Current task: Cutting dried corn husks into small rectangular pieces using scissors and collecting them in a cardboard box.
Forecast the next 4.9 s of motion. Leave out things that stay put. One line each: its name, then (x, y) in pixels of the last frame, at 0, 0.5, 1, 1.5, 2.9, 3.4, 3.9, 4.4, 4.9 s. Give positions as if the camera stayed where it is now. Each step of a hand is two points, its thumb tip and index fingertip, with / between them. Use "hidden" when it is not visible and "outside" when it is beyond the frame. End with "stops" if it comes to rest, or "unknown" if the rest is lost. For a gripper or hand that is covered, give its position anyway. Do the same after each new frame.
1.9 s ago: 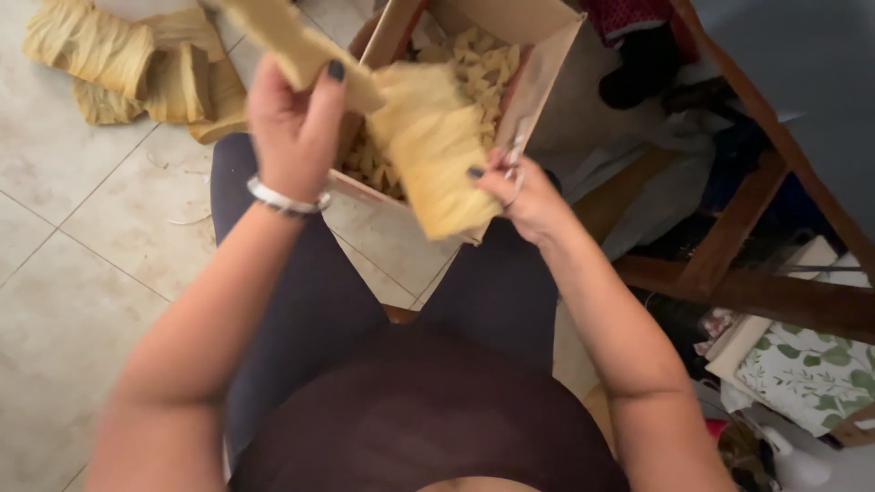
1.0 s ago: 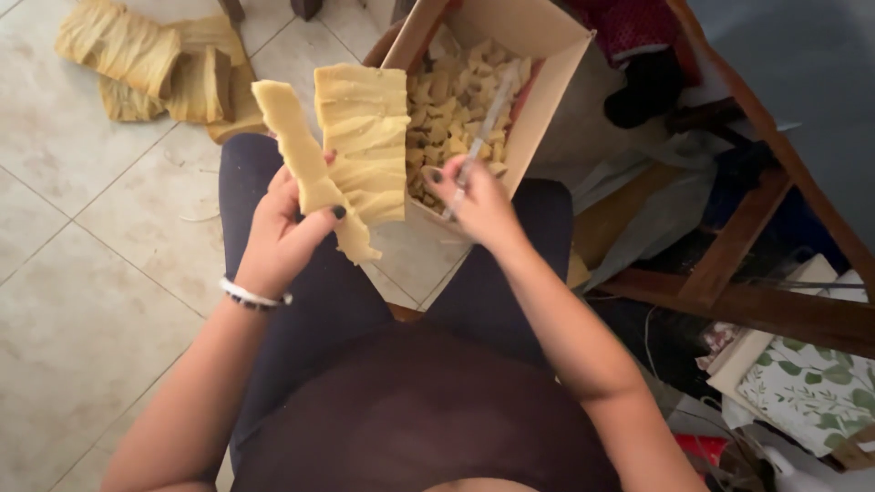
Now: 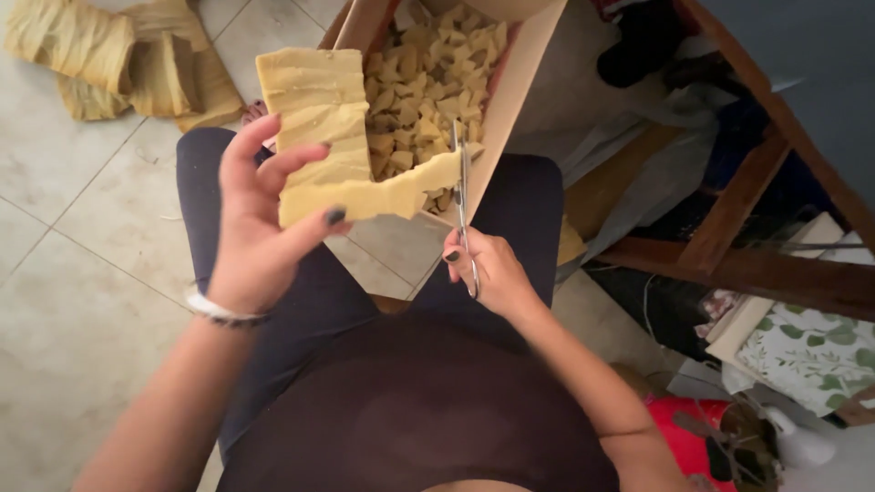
metal scissors: (462, 208) (451, 216) (455, 214) (452, 208) (450, 232) (454, 221) (448, 216) (447, 237) (451, 207)
narrow yellow husk strip: (372, 195) (369, 189) (386, 201) (376, 195) (393, 203) (384, 186) (396, 188) (405, 174) (412, 183)
left hand: (343, 216)/(279, 127) (317, 229)/(308, 197) (343, 228)/(338, 194) (337, 223)/(333, 190) (363, 220)/(366, 189) (358, 205)/(359, 172) (379, 209)/(382, 179) (387, 198)/(388, 168) (400, 205)/(406, 173)
right hand: (447, 246)/(448, 265) (440, 244)/(453, 275) (441, 254)/(440, 266) (440, 245)/(448, 271) (440, 278)/(443, 276) (445, 263)/(446, 277) (437, 257)/(446, 275) (439, 275)/(438, 276) (439, 247)/(449, 272)

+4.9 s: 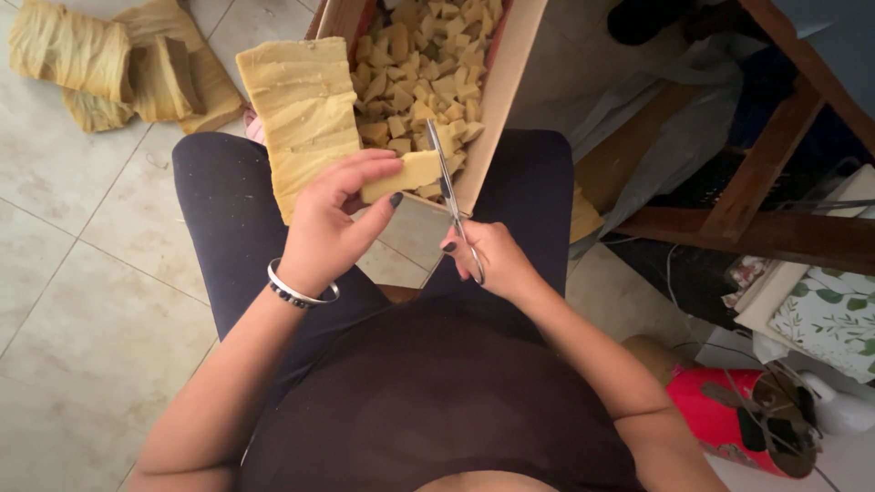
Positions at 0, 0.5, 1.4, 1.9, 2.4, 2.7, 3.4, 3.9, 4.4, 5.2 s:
metal scissors: (450, 194) (449, 205) (448, 202) (451, 203) (448, 202) (454, 213) (457, 200) (524, 169) (516, 168) (526, 182)
narrow yellow husk strip: (403, 174) (417, 179) (416, 165) (407, 155) (427, 172) (414, 153) (425, 141) hidden hidden hidden
left hand: (394, 198)/(397, 164) (410, 202)/(419, 169) (400, 188)/(409, 157) (387, 177)/(391, 149) (410, 186)/(419, 160) (400, 173)/(405, 148) (420, 156)/(427, 147) (439, 163)/(466, 134) (426, 30)/(448, 8) (291, 177)/(240, 137)
right hand: (440, 236)/(453, 260) (441, 247)/(446, 260) (438, 242)/(449, 262) (443, 245)/(449, 263) (439, 242)/(447, 259) (439, 257)/(443, 260) (457, 235)/(446, 254) (465, 196)/(492, 188) (460, 203)/(483, 194) (492, 208)/(492, 205)

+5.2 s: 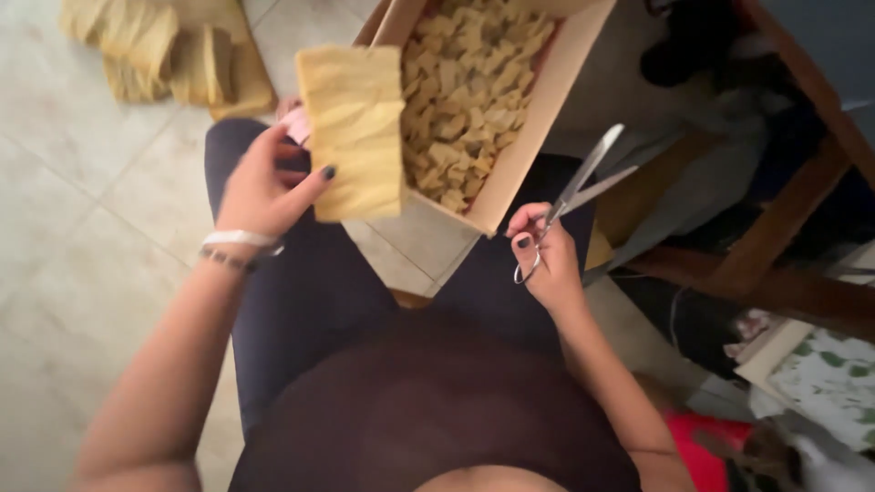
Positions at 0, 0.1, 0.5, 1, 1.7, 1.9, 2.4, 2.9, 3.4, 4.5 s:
metal scissors: (556, 210) (536, 213) (477, 252) (460, 222) (497, 207) (499, 213) (503, 220) (466, 229) (473, 226) (459, 223)
wide yellow husk sheet: (354, 133) (356, 125) (322, 134) (348, 135) (361, 139) (458, 124) (389, 167) (360, 149) (363, 138) (353, 153)
left hand: (328, 175)/(284, 129) (358, 178)/(318, 142) (377, 201)/(352, 160) (431, 219)/(404, 165) (407, 220)/(380, 175) (438, 243)/(431, 183) (426, 248)/(412, 194) (410, 210)/(388, 165) (411, 204)/(375, 155) (396, 210)/(376, 177)
right hand: (520, 231)/(518, 228) (501, 245)/(501, 235) (451, 301)/(465, 273) (433, 264)/(448, 262) (443, 262)/(461, 211) (430, 251)/(462, 195) (452, 275)/(457, 242) (442, 283)/(455, 274) (449, 276)/(474, 264) (442, 266)/(455, 276)

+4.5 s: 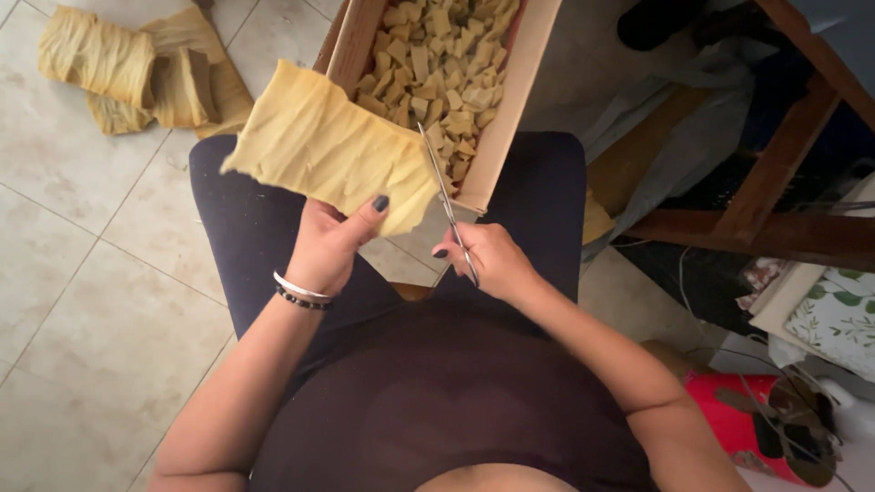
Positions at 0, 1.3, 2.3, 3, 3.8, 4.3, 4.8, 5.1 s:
metal scissors: (446, 202) (451, 213) (444, 206) (508, 166) (519, 172) (466, 211) (453, 208) (472, 189)
wide yellow husk sheet: (332, 148) (340, 155) (332, 150) (356, 151) (372, 211) (362, 226) (340, 215) (334, 209)
left hand: (381, 198)/(358, 169) (397, 211)/(376, 178) (397, 189)/(368, 158) (412, 211)/(399, 161) (359, 235)/(342, 202) (353, 253)/(337, 227) (336, 232)/(313, 199) (326, 233)/(303, 201)
right hand: (434, 247)/(450, 256) (431, 257)/(463, 241) (426, 247)/(443, 251) (454, 216)/(465, 182) (479, 205)/(486, 193) (445, 261)/(469, 245) (439, 249)/(455, 261) (466, 235)/(471, 244)

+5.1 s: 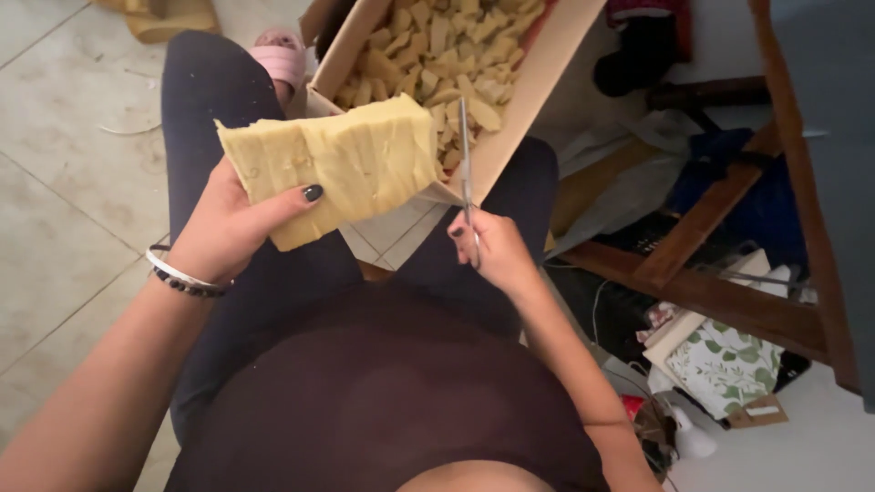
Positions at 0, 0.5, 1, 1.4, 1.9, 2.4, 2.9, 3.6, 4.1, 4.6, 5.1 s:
metal scissors: (466, 184) (466, 197) (453, 192) (471, 200) (459, 200) (475, 199) (450, 201) (451, 220) (448, 205) (465, 203) (454, 189)
wide yellow husk sheet: (335, 167) (358, 192) (353, 172) (353, 167) (360, 167) (347, 151) (353, 166) (349, 148) (361, 159) (367, 161) (363, 172)
left hand: (321, 191)/(301, 148) (338, 207)/(326, 173) (332, 182)/(309, 136) (333, 169)/(315, 145) (339, 164)/(326, 135) (319, 145)/(291, 103) (330, 166)/(298, 132) (320, 154)/(294, 122) (337, 164)/(308, 136) (348, 179)/(313, 144) (356, 188)/(319, 155)
right hand: (450, 229)/(450, 238) (445, 254)/(479, 221) (443, 235)/(463, 246) (461, 253)/(472, 239) (449, 252)/(466, 253) (461, 246)/(468, 247) (431, 245)/(440, 255) (451, 259)/(433, 253) (431, 234)/(436, 262) (435, 246)/(462, 236) (432, 229)/(460, 237)

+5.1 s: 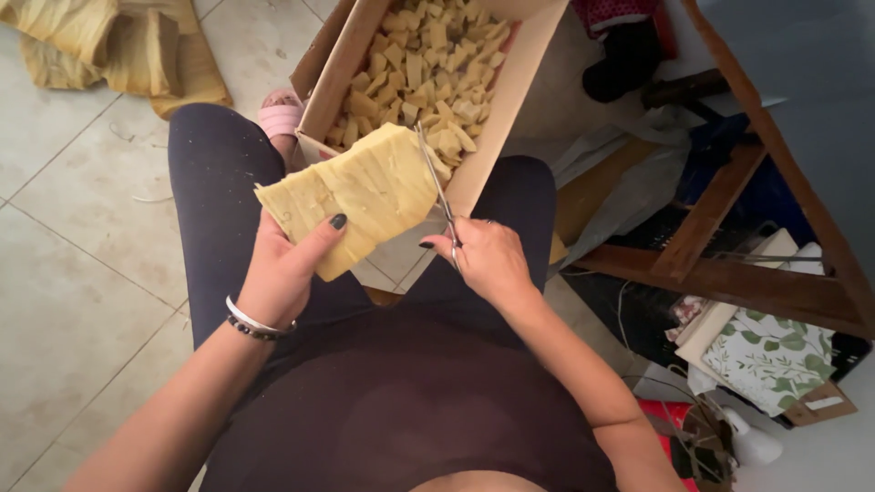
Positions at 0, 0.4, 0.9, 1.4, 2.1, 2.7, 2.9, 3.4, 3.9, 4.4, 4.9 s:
metal scissors: (443, 202) (450, 199) (448, 203) (452, 209) (450, 220) (521, 182) (489, 197) (484, 201) (450, 220) (448, 225) (446, 213)
wide yellow husk sheet: (350, 195) (341, 194) (351, 205) (349, 200) (356, 204) (371, 204) (430, 210) (389, 230) (381, 226) (373, 220) (369, 206)
left hand: (344, 210)/(309, 186) (326, 203)/(296, 179) (333, 216)/(311, 178) (326, 200)/(301, 166) (325, 207)/(308, 161) (355, 223)/(347, 154) (422, 233)/(416, 153) (394, 191)/(385, 156) (396, 180)/(389, 159) (395, 181)/(386, 157) (387, 170)/(377, 149)
right hand: (426, 242)/(455, 247) (443, 241)/(459, 250) (442, 254)/(480, 234) (449, 248)/(472, 262) (444, 269)/(467, 268) (477, 251)/(466, 187) (447, 231)/(459, 172) (465, 245)/(457, 231) (435, 263)/(445, 262) (436, 257)/(444, 265) (435, 250)/(448, 270)

